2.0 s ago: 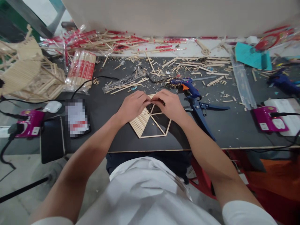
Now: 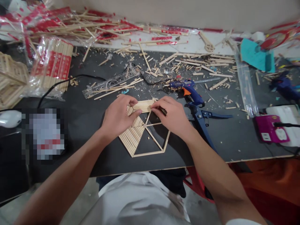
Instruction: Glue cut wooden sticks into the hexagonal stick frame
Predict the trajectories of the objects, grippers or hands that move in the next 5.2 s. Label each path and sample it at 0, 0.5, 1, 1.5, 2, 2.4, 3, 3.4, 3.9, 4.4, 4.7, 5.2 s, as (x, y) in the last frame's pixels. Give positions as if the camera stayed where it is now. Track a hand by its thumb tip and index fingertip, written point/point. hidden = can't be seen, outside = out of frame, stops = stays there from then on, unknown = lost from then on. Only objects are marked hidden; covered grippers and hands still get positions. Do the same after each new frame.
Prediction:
left hand: (139, 111)/(136, 105) (135, 106)/(135, 106) (135, 108)/(133, 104) (119, 91)/(123, 97) (130, 99)/(129, 109) (129, 100)/(136, 101) (128, 99)/(131, 102) (142, 112)/(144, 106) (146, 120)/(145, 114) (143, 116)/(139, 111) (141, 119)/(136, 112) (139, 118)/(134, 107)
right hand: (153, 108)/(151, 110) (152, 109)/(151, 110) (148, 110)/(150, 111) (164, 98)/(170, 100) (240, 81)/(206, 103) (233, 77)/(207, 101) (225, 76)/(202, 102) (186, 89)/(191, 91) (161, 102)/(157, 101) (158, 110)/(145, 107) (158, 109)/(145, 107) (157, 106)/(156, 110)

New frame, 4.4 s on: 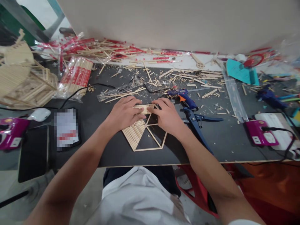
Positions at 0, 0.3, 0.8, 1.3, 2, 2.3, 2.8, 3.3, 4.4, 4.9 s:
hexagonal wooden stick frame: (146, 124) (146, 124) (146, 124) (146, 124) (146, 124) (147, 124) (145, 118) stops
left hand: (145, 117)/(142, 113) (143, 119)/(139, 114) (142, 118)/(137, 109) (140, 113)/(137, 108) (155, 143)/(153, 130) (152, 153)/(159, 137) (138, 113)/(138, 112) (120, 114)/(119, 112) (144, 99)/(145, 99) (121, 89)/(123, 89)
right hand: (157, 113)/(147, 111) (158, 112)/(147, 110) (157, 109)/(156, 112) (158, 108)/(160, 103) (161, 105)/(163, 102) (161, 105)/(162, 102) (164, 102)/(166, 101) (169, 100)/(170, 99) (153, 106)/(154, 108) (142, 106)/(144, 109)

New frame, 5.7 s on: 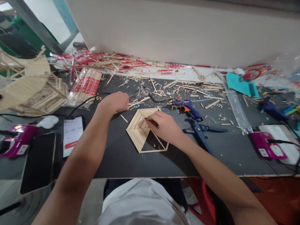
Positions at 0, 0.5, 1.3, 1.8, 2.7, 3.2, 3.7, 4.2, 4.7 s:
long wooden stick: (137, 103) (150, 107) (159, 117) (160, 117) (165, 110) (165, 117) (164, 118) stops
left hand: (126, 108)/(124, 109) (129, 112)/(129, 114) (137, 98)/(136, 100) (139, 100)/(139, 102) (143, 116)/(141, 121) (135, 112)/(130, 114) (132, 121)/(130, 123) (137, 115)/(132, 114) (138, 116)/(135, 113)
right hand: (147, 121)/(147, 124) (163, 113)/(161, 110) (161, 117)/(158, 119) (162, 117)/(159, 120) (169, 113)/(167, 114) (170, 119)/(168, 120) (169, 119)/(166, 120) (168, 118)/(165, 119) (167, 120)/(164, 122)

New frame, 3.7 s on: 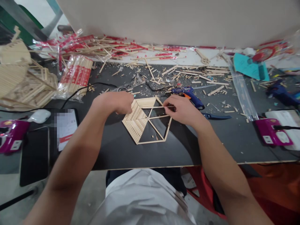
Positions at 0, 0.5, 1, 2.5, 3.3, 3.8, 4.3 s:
left hand: (127, 113)/(125, 115) (133, 105)/(127, 105) (134, 107)/(131, 104) (145, 108)/(142, 100) unknown
right hand: (167, 108)/(164, 110) (166, 108)/(163, 109) (165, 110)/(162, 112) (154, 108)/(154, 108) stops

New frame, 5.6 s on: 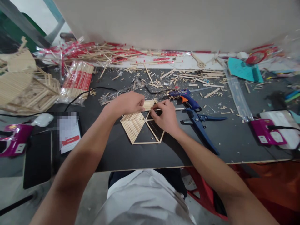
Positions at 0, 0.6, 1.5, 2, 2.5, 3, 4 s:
long wooden stick: (164, 110) (165, 107) (166, 105) (170, 104) (168, 105) (168, 106) (165, 90)
left hand: (142, 110)/(139, 108) (140, 112)/(143, 113) (145, 109)/(147, 110) (147, 107)/(148, 109) (149, 108)/(147, 111) (152, 110)/(150, 112) (140, 101)/(141, 103)
right hand: (152, 110)/(152, 110) (151, 110)/(150, 112) (153, 109)/(150, 108) (156, 106)/(154, 107) (154, 106)/(152, 108) (152, 108)/(149, 108) (204, 140)/(208, 119)

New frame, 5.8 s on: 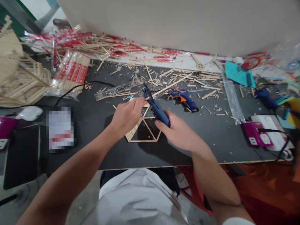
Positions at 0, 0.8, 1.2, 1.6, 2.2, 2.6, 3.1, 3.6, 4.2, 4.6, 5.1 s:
blue-handled cutting shears: (158, 111) (157, 111) (157, 111) (157, 111) (155, 109) (153, 108) (149, 108) (214, 119) (213, 122) (211, 122) (222, 124)
long wooden stick: (168, 87) (166, 90) (166, 90) (164, 90) (165, 89) (160, 91) hidden hidden hidden hidden hidden
left hand: (145, 103)/(143, 104) (145, 104)/(143, 105) (145, 104)/(143, 105) (144, 103)/(143, 105) (141, 103)/(142, 105) (136, 105)/(140, 104) (124, 90)/(127, 92) (129, 92)/(131, 93) (137, 100)/(137, 100) (137, 102)/(137, 102) (137, 102)/(137, 103)
right hand: (156, 120)/(157, 119) (156, 120)/(155, 118) (155, 120)/(155, 119) (155, 120)/(156, 122) (152, 116)/(157, 124) (150, 116)/(155, 123) (145, 113)/(152, 122) (205, 123)/(218, 124) (206, 126)/(224, 124) (206, 126)/(223, 124) (176, 89)/(174, 90)

